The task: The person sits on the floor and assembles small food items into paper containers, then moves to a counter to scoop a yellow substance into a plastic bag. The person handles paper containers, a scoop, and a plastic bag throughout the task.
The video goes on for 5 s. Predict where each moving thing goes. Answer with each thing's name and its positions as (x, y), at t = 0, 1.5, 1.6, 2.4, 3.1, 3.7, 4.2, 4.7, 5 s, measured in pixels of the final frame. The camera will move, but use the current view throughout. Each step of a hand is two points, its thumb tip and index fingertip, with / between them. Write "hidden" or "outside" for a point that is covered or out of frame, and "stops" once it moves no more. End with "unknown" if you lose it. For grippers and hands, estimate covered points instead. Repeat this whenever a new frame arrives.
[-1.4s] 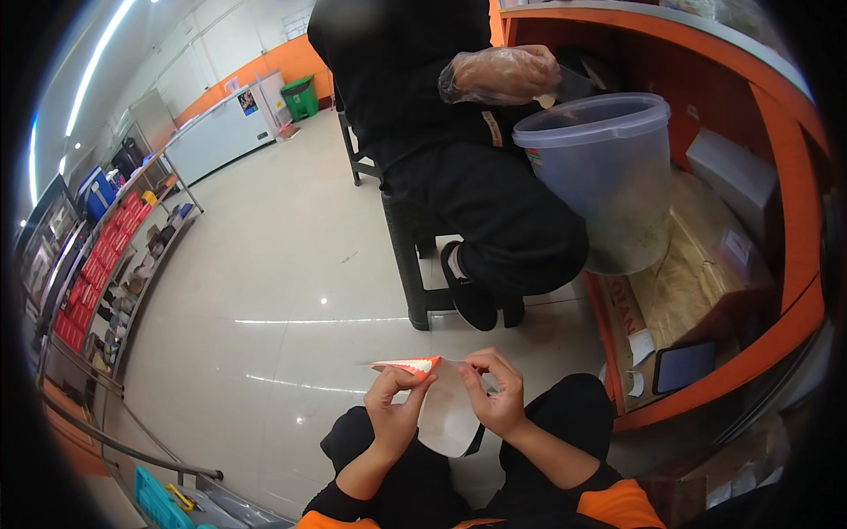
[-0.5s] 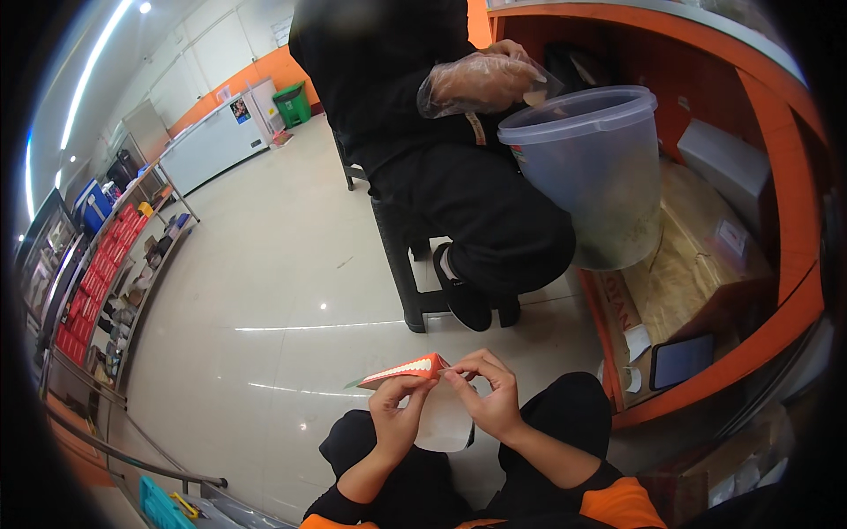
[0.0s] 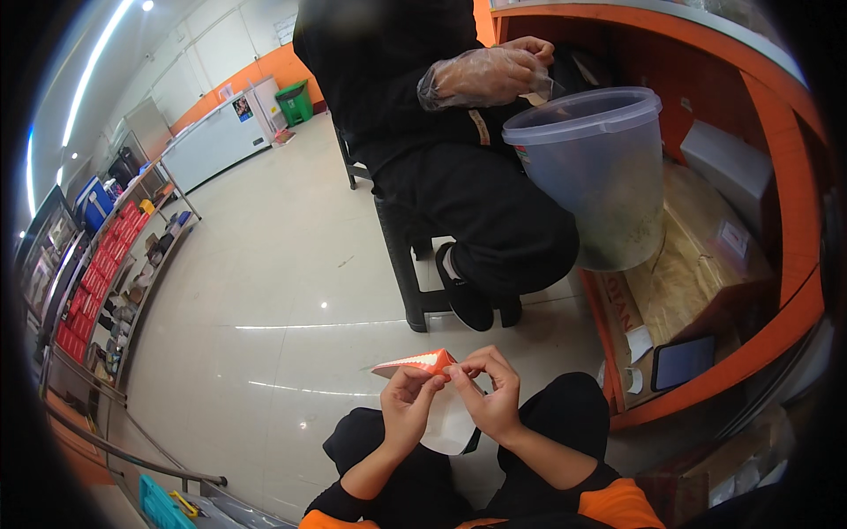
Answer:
orange, green and white paper food box: (441, 395) (443, 385) (439, 384) (455, 399) (470, 397) (477, 369) (473, 395) (479, 383) (478, 382)
left hand: (439, 379)/(432, 375) (444, 392)/(439, 369) (430, 384)/(417, 360) (446, 393)/(461, 351) (443, 379)/(441, 361) (437, 376)/(441, 363) (439, 375)/(444, 368) (444, 376)/(452, 365) (445, 377)/(451, 366)
right hand: (456, 370)/(458, 371) (478, 372)/(488, 370) (485, 367)/(495, 365) (484, 359)/(462, 374) (476, 376)/(477, 374) (481, 361)/(485, 364) (468, 373)/(472, 372) stops

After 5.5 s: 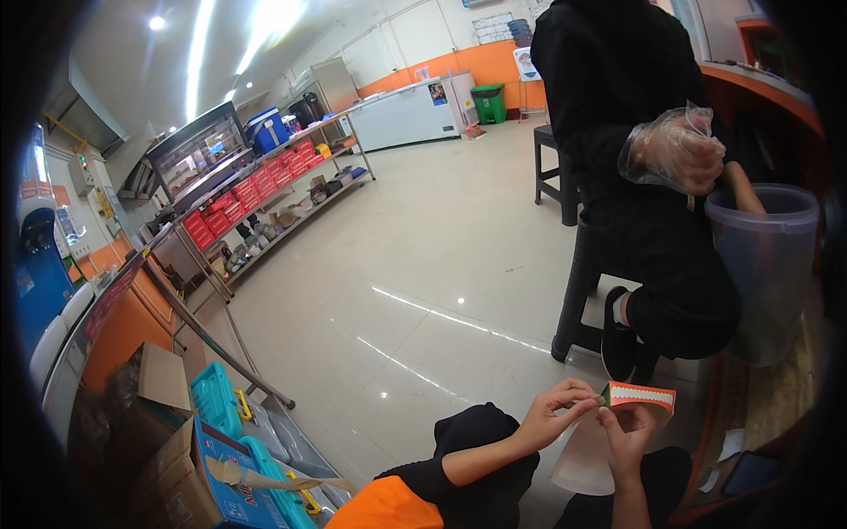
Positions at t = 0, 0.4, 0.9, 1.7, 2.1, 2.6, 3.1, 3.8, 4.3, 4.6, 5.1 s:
orange, green and white paper food box: (607, 427) (606, 430) (610, 431) (609, 427) (615, 420) (605, 429) (582, 443) (576, 451) (556, 459) (586, 441) (591, 422)
left hand: (589, 405)/(597, 401) (590, 410)/(595, 402) (591, 418)/(594, 411) (590, 413)/(598, 405) (595, 418)/(598, 407) (591, 417)/(595, 406) (601, 425)/(615, 386) (586, 394)/(596, 387) (579, 398)/(579, 416) (586, 405)/(569, 426) (580, 397)/(574, 373)
right hand: (602, 411)/(608, 409) (606, 414)/(609, 408) (606, 414)/(609, 407) (609, 413)/(614, 399) (613, 414)/(613, 403) (607, 413)/(609, 403) (587, 423)/(590, 407) (650, 395)/(640, 392) (603, 415)/(606, 425) (634, 397)/(642, 384) (623, 402)/(638, 369)

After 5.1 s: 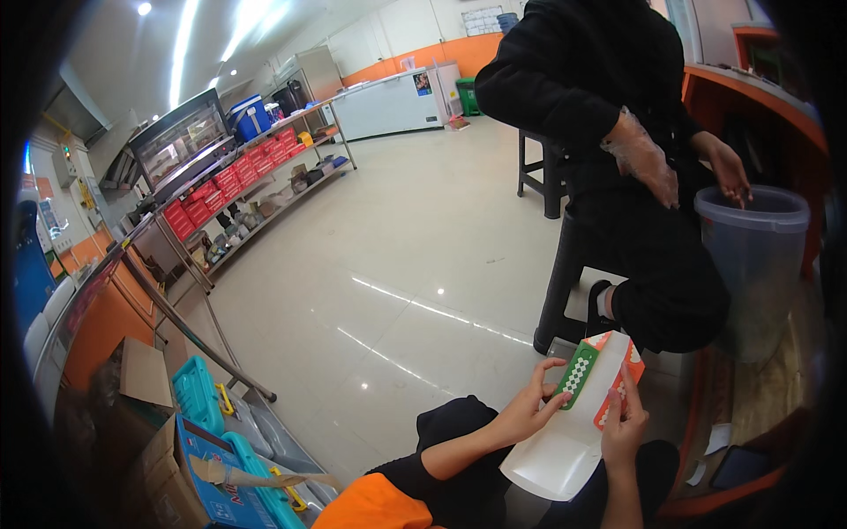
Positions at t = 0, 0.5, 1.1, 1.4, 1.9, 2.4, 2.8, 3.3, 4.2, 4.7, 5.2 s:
orange, green and white paper food box: (580, 415) (559, 417) (608, 406) outside hidden outside outside outside outside hidden hidden
left hand: (568, 390)/(562, 366) (554, 399)/(566, 370) (569, 409)/(604, 395) (657, 511)/(715, 494) (656, 502)/(704, 484) (655, 505)/(687, 494) (649, 512)/(679, 503) (650, 512)/(680, 503) (648, 511)/(678, 501) (647, 514)/(679, 504) (646, 519)/(677, 507)
right hand: (611, 395)/(626, 363) (589, 424)/(583, 401) (575, 445)/(627, 387) outside/(636, 506) unknown

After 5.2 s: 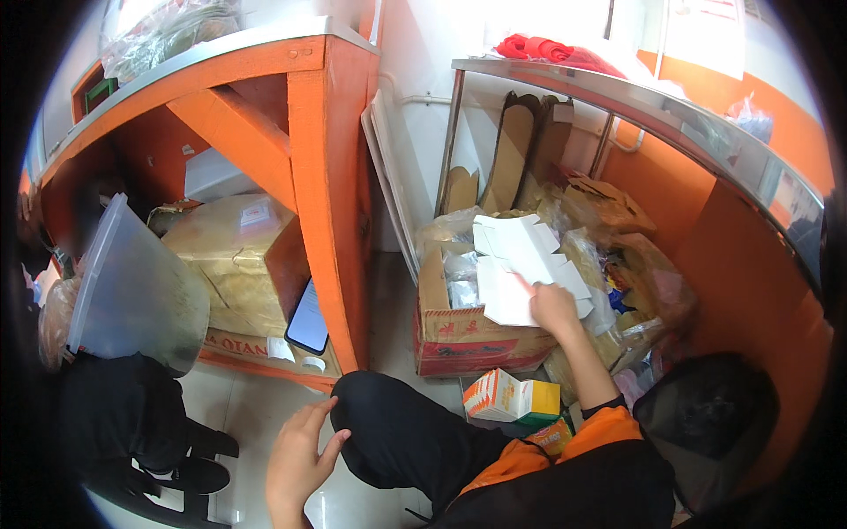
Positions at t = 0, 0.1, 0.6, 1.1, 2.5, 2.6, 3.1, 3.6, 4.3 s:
yellow, orange and white paper food box blank: (527, 270) (518, 269) (471, 362) (281, 440) (209, 423) (206, 416) (203, 436) (208, 444) (216, 444)
left hand: (351, 434)/(337, 401) (349, 434)/(336, 401) (375, 477)/(335, 419) (252, 425)/(232, 405) (244, 478)/(236, 477) (240, 478)/(231, 477) (231, 479)/(223, 473) stops
right hand: (542, 294)/(547, 292) (569, 272)/(563, 269) (546, 334)/(544, 322) (309, 407)/(289, 416) (231, 460)/(235, 448) (233, 462)/(234, 453) (236, 461)/(235, 458) (238, 462)/(233, 458) (242, 462)/(240, 461)

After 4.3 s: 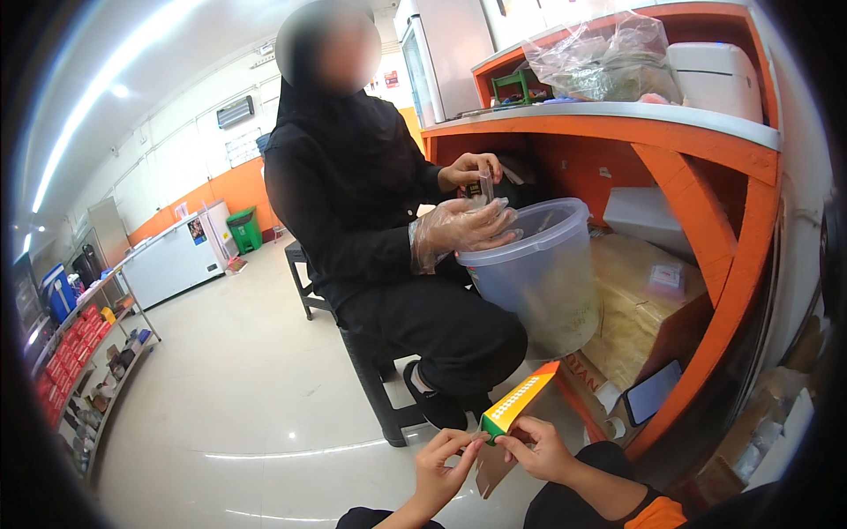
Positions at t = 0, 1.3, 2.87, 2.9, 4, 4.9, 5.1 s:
yellow, orange and white paper food box blank: (510, 421) (522, 434) (503, 450) (495, 452) (485, 437) (465, 442) (460, 427)
left hand: (480, 443)/(481, 434) (484, 444)/(483, 437) (467, 435)/(453, 437) (461, 436)/(447, 437) (182, 451)/(165, 355) (384, 410)/(402, 440) (396, 391)/(430, 421)
right hand: (500, 442)/(499, 440) (501, 447)/(503, 439) (510, 427)/(507, 428) (515, 423)/(511, 427) (516, 414)/(517, 410) (496, 417)/(493, 412) (478, 410)/(471, 400)

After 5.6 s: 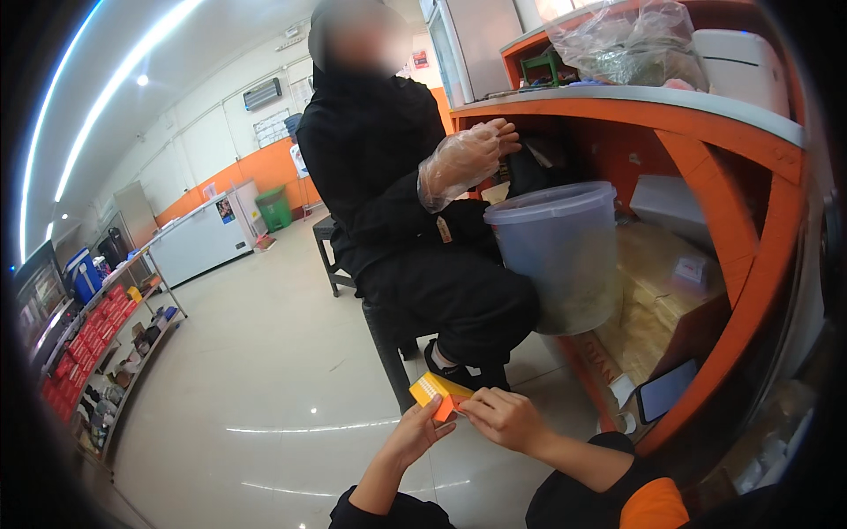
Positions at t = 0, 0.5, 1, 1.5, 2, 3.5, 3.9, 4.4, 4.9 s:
yellow, orange and white paper food box blank: (446, 399) (441, 388) (470, 401) (475, 412) (471, 414) (472, 425) (464, 416) (461, 418) (476, 413)
left hand: (439, 398)/(448, 397) (444, 398)/(432, 387) (468, 406)/(467, 401) (465, 402)/(468, 397) (471, 401)/(474, 397) (470, 406)/(472, 399) (464, 402)/(464, 390) (465, 408)/(462, 396) (469, 407)/(469, 395)
right hand: (472, 414)/(466, 407) (469, 409)/(472, 405) (480, 401)/(486, 403) (475, 402)/(483, 405) (479, 394)/(486, 399) (478, 405)/(488, 408) stops

